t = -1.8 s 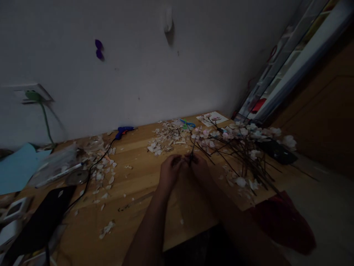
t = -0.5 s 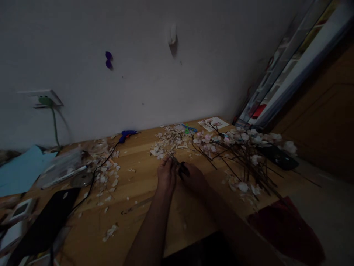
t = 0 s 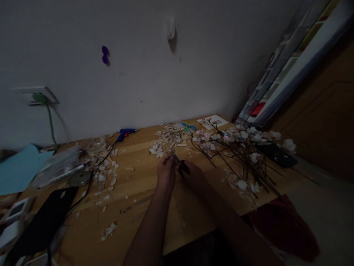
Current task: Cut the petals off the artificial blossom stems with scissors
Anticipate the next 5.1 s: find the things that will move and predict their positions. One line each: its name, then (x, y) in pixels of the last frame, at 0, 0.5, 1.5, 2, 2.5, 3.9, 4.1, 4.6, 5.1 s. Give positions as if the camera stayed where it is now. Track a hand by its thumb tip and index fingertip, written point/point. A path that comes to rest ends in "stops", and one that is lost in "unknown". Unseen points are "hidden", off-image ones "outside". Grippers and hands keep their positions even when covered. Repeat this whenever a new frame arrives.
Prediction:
black-handled scissors: (180, 164) (180, 164) (181, 164) (188, 159) (184, 157) (189, 157) (191, 158) (193, 158) (190, 158)
pale pink blossom piece: hidden hidden (174, 166) (174, 166) (174, 166) (182, 161) (184, 161) (180, 163) (181, 162)
left hand: (174, 157)/(171, 156) (171, 156)/(170, 156) (173, 156)/(171, 156) (154, 149)/(153, 150) unknown
right hand: (181, 169)/(181, 169) (182, 169)/(180, 169) (183, 169)/(180, 168) (186, 164)/(184, 164) (184, 162)/(182, 162) (186, 160)/(184, 159) (186, 161)/(184, 158) (185, 163)/(185, 160) (186, 162)/(185, 157)

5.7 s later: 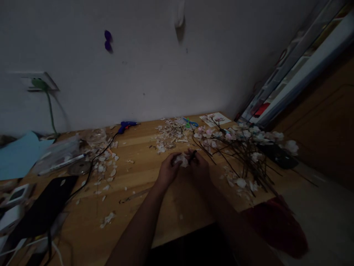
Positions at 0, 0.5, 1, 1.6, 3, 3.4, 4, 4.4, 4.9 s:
black-handled scissors: (192, 156) (193, 155) (191, 157) (176, 160) (178, 159) (183, 156) (178, 160) (185, 155) (178, 159)
pale pink blossom piece: (183, 160) (180, 163) (178, 161) (161, 152) (166, 155) (166, 156) (167, 157) (165, 155) (164, 152)
left hand: (180, 162)/(181, 154) (179, 160)/(179, 158) (176, 156)/(175, 157) (163, 152)/(163, 152) (169, 153)/(170, 155) unknown
right hand: (188, 158)/(187, 149) (185, 158)/(185, 151) (185, 158)/(184, 152) (175, 169)/(179, 164) (179, 164)/(180, 164) (182, 161)/(181, 160) (178, 165)/(180, 166) (183, 159)/(184, 157) (176, 165)/(178, 162)

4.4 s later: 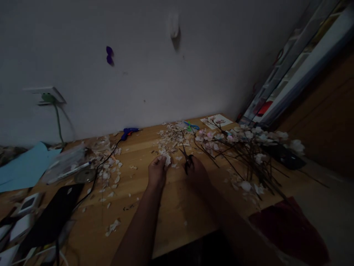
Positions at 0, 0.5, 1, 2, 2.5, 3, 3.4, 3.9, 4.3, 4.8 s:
black-handled scissors: (187, 159) (180, 163) stops
left hand: (166, 157)/(165, 157) (168, 157)/(163, 157) (168, 157)/(166, 156) (169, 158)/(167, 156) (172, 158)/(170, 155) (174, 159)/(168, 150) (174, 159)/(170, 158) (171, 158)/(167, 158) (173, 160)/(172, 160) (172, 159)/(170, 158)
right hand: (185, 163)/(186, 161) (179, 170)/(181, 166) (179, 171)/(181, 170) stops

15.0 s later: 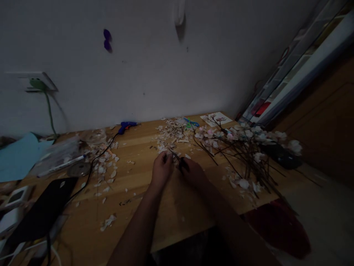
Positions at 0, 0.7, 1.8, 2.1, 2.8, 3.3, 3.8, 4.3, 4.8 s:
left hand: (173, 154)/(173, 158) (171, 152)/(171, 155) stops

